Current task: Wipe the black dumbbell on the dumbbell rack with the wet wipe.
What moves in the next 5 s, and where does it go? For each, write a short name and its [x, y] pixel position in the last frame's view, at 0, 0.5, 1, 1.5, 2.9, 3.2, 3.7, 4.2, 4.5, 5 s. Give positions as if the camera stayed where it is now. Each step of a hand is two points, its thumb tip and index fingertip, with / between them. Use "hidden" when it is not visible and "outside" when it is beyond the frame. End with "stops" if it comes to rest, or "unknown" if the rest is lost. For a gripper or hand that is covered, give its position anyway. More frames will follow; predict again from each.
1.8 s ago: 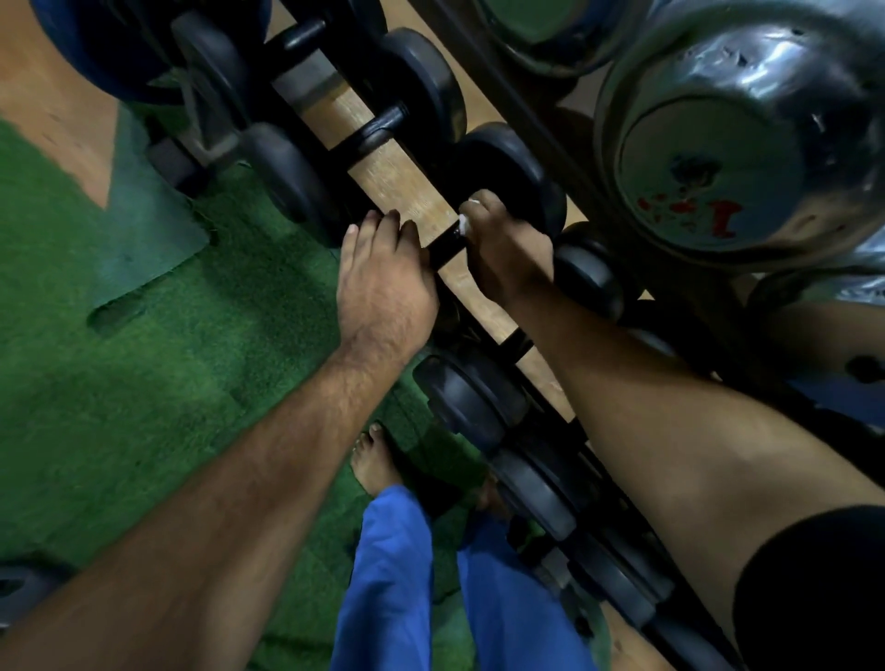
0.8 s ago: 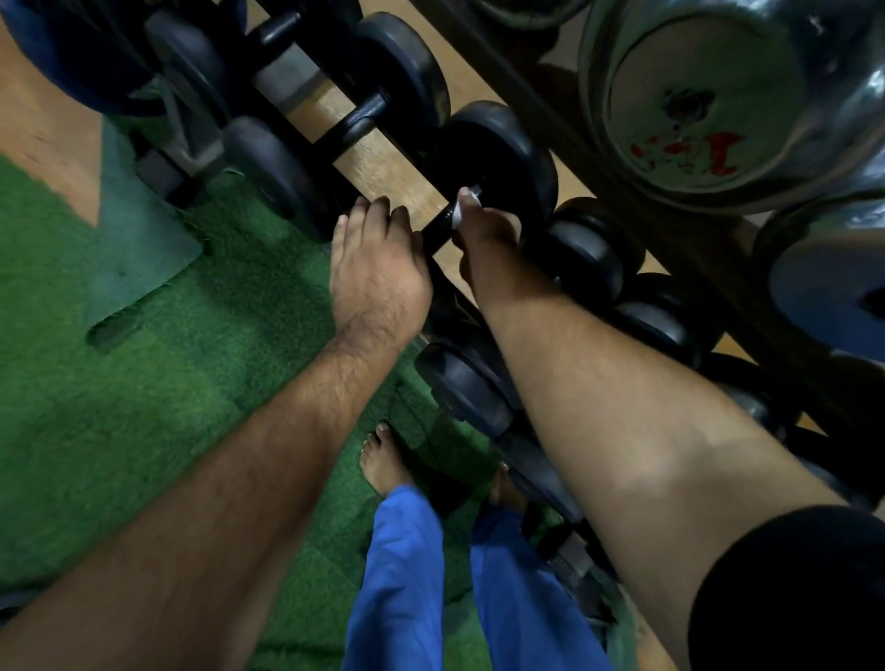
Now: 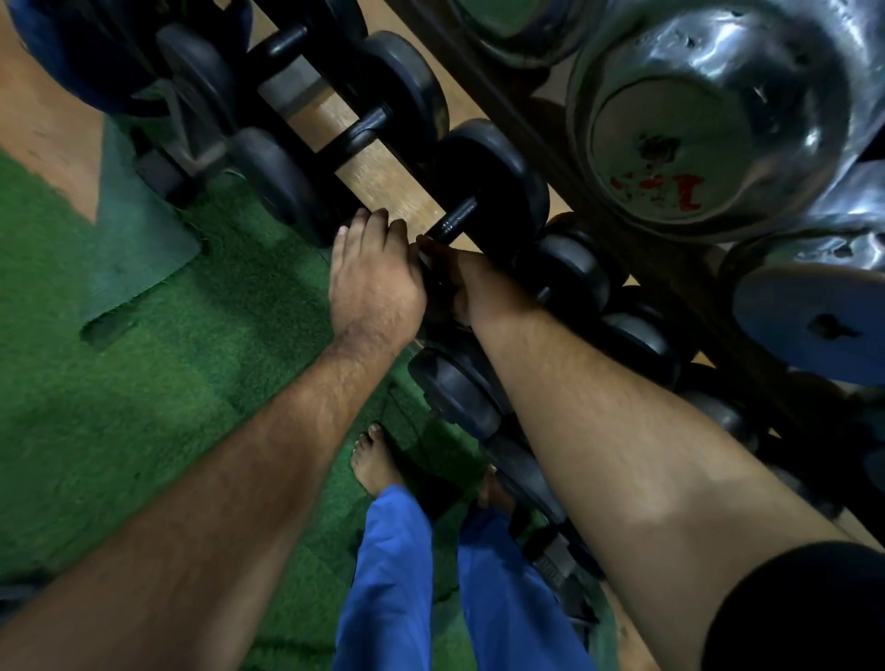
white wet wipe: hidden hidden [435, 218] [441, 213] hidden [452, 262] [390, 160] [345, 89] [366, 101] [354, 122]
left hand: [409, 248]/[392, 221] [410, 249]/[394, 225] [408, 248]/[394, 225] [409, 251]/[395, 223] [409, 246]/[395, 224] [404, 253]/[390, 217] [340, 181]/[334, 170] [322, 149]/[308, 149] [316, 165]/[309, 167] [314, 161]/[313, 154]
right hand: [420, 245]/[416, 252] [445, 268]/[447, 267] [446, 251]/[448, 253] [481, 202]/[433, 219] [421, 260]/[429, 255] [459, 271]/[460, 264] [398, 161]/[393, 157] [369, 108]/[368, 104] [389, 142]/[363, 108] [350, 141]/[362, 150]

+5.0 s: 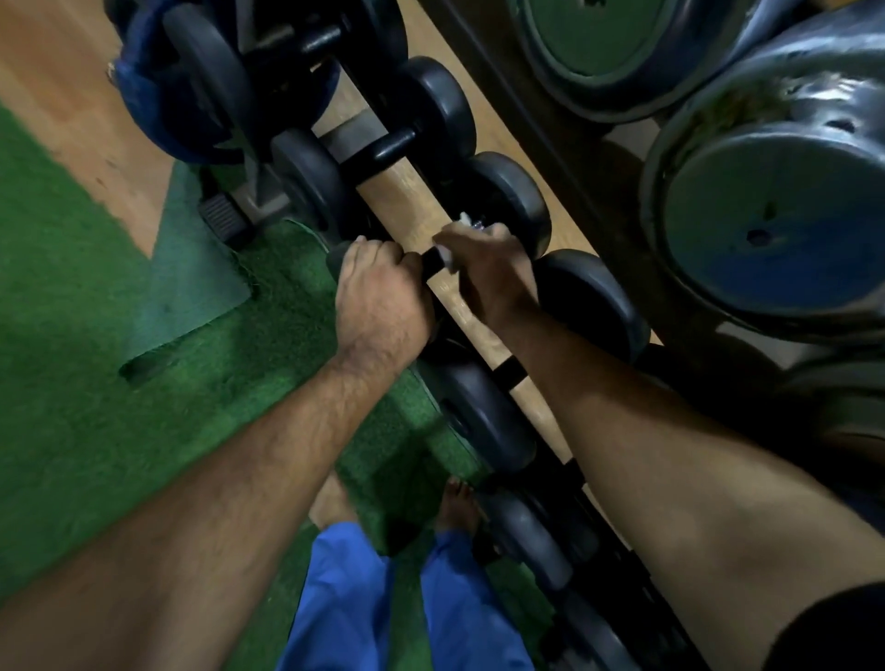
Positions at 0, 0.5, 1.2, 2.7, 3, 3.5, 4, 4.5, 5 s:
white wet wipe: [455, 238] [450, 245] hidden [446, 246] [454, 241] [469, 251] [465, 240] [441, 250] [413, 271]
left hand: [419, 289]/[415, 276] [432, 312]/[355, 223] [422, 332]/[359, 224] [435, 324]/[377, 231] [436, 325]/[378, 232] [439, 328]/[380, 234] [444, 323]/[382, 237] [443, 324]/[381, 241] [414, 333]/[340, 226]
right hand: [448, 256]/[458, 265] [448, 254]/[440, 245] [414, 285]/[394, 263] [454, 261]/[433, 241] [460, 250]/[449, 249] [474, 252]/[480, 253] [470, 246]/[459, 269] [451, 247]/[441, 271] [418, 271]/[415, 278]

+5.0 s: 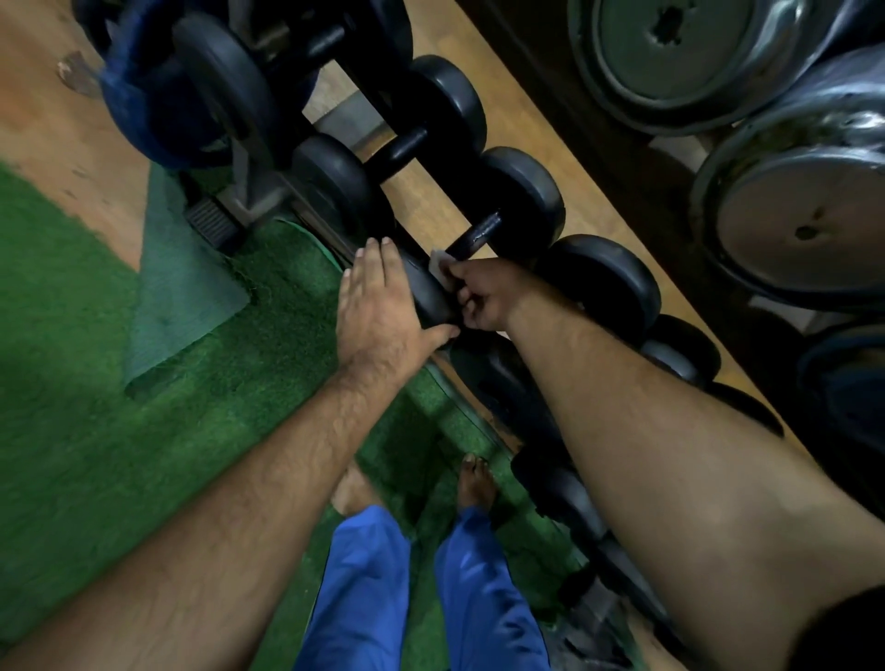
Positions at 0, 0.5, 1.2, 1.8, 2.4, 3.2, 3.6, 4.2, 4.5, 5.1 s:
white wet wipe: [441, 267] [475, 256] [475, 251] [477, 232] [468, 253] [453, 271] [457, 274] [472, 272] [488, 219] [404, 127]
left hand: [458, 327]/[379, 232] [461, 327]/[380, 235] [462, 327]/[383, 233] [461, 326]/[384, 233] [460, 327]/[383, 234] [460, 328]/[383, 234] [469, 308]/[404, 226] [454, 262]/[423, 245] [436, 238]/[423, 225] [367, 163]/[354, 149]
right hand: [445, 267]/[445, 273] [478, 254]/[465, 253] [473, 243]/[467, 259] [486, 247]/[483, 241] [475, 261]/[471, 256] [454, 265]/[455, 258] [463, 266]/[465, 265] [464, 274]/[469, 266] [482, 221]/[480, 228] [410, 142]/[414, 144]

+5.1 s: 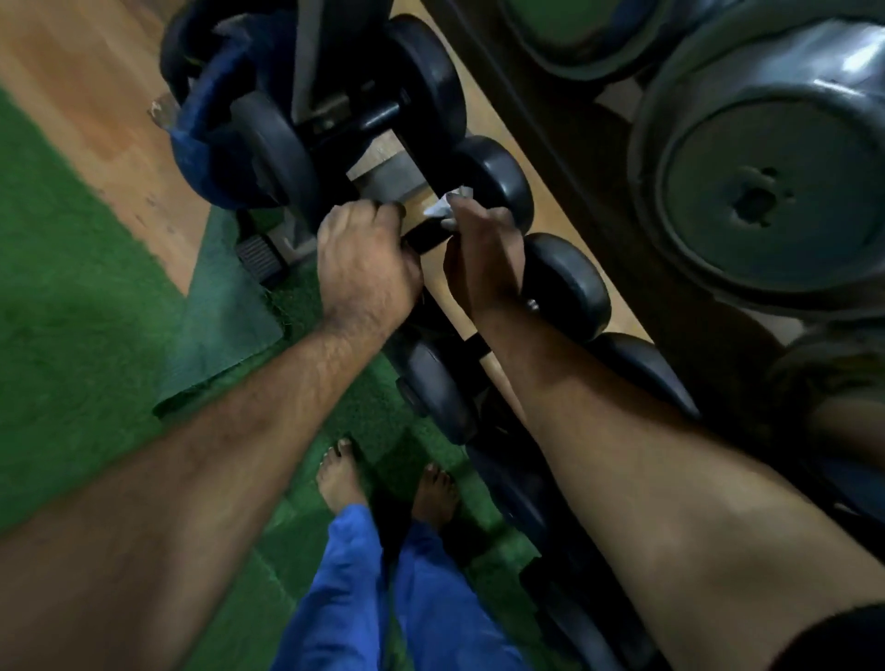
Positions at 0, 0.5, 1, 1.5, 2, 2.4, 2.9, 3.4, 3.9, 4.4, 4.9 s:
white wet wipe: [447, 205] [444, 203] [438, 202] [422, 225] [429, 217] [435, 210] [442, 202] [469, 211] [469, 210] [470, 220] [461, 215]
left hand: [399, 248]/[389, 231] [399, 249]/[386, 244] [399, 249]/[387, 247] [401, 247]/[391, 245] [403, 266]/[362, 209] [403, 263]/[360, 203] [403, 261]/[385, 211] [403, 264]/[393, 226] stops
right hand: [449, 222]/[455, 220] [458, 230]/[443, 205] [437, 218]/[433, 219] [435, 238]/[421, 222] [430, 251]/[404, 228] [432, 258]/[407, 228] [440, 242]/[437, 209] [461, 225]/[464, 219] [457, 213]/[446, 232] [464, 222]/[450, 226] [458, 217]/[437, 224]

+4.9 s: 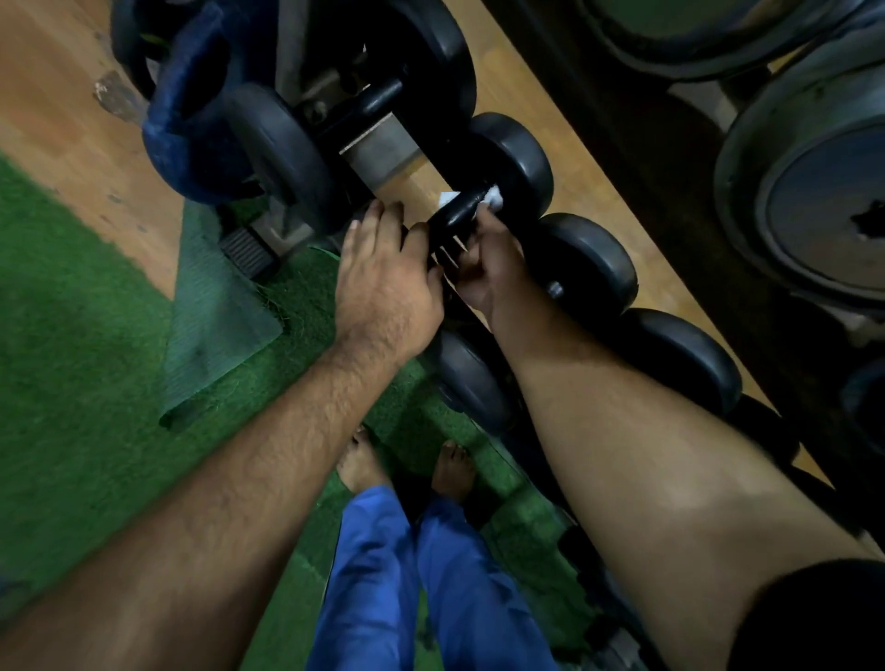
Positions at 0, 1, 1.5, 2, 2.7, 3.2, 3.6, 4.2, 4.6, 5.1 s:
white wet wipe: [477, 201] [453, 201] [441, 201] [474, 242] [386, 83] [342, 92] [334, 124] [378, 89] [353, 90] [322, 136]
left hand: [432, 266]/[416, 225] [434, 266]/[416, 222] [435, 265]/[416, 222] [418, 268]/[406, 216] [306, 134]/[298, 98] [294, 109]/[289, 91] [298, 114]/[293, 104] [301, 123]/[296, 115] [301, 123]/[295, 116] [290, 133]/[241, 71]
right hand: [474, 204]/[451, 212] [455, 241]/[438, 243] [476, 227]/[451, 226] [478, 259]/[475, 249] [408, 98]/[393, 85] [362, 114]/[347, 103] [343, 108]/[334, 104] [387, 96]/[383, 75] [369, 116]/[358, 85] [335, 135]/[310, 117]

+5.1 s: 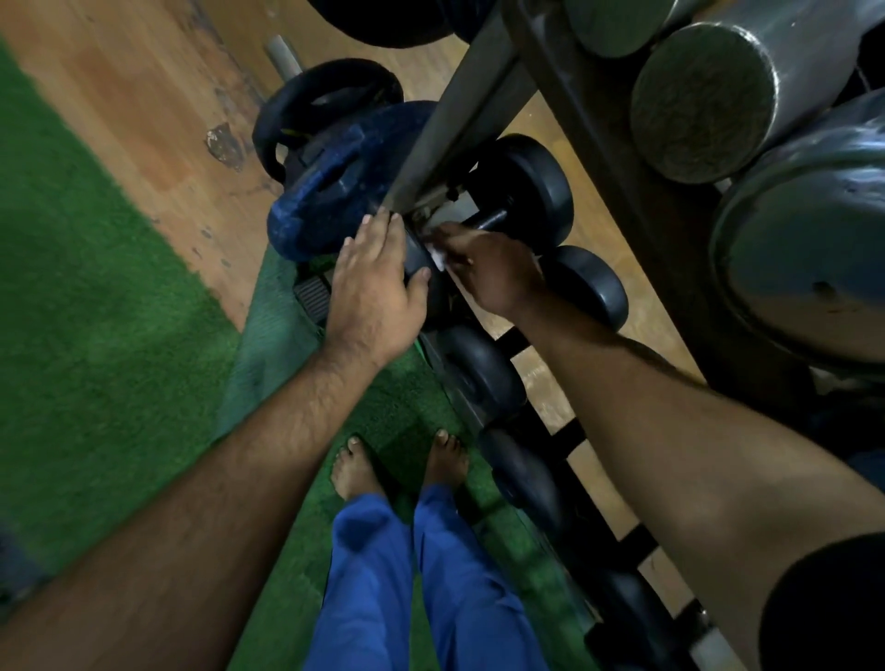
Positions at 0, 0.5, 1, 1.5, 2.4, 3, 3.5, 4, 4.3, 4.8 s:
white wet wipe: [437, 255] [455, 237] [473, 219] [490, 202] [500, 217] [468, 254] [454, 258] [508, 229] [503, 223] [492, 217]
left hand: [421, 265]/[389, 209] [421, 264]/[392, 206] [427, 262]/[414, 202] [440, 263]/[435, 231] [430, 260]/[434, 240] [420, 262]/[423, 233] [420, 266]/[405, 211] [436, 244]/[435, 227] [433, 249]/[437, 241] [432, 250]/[442, 243]
right hand: [449, 257]/[428, 236] [407, 221]/[419, 232] [462, 221]/[452, 217] [496, 239]/[491, 203] [502, 210]/[477, 220] [464, 226]/[452, 237] [459, 244]/[460, 252] [498, 244]/[505, 235] [500, 228]/[493, 228] [491, 213]/[480, 233]

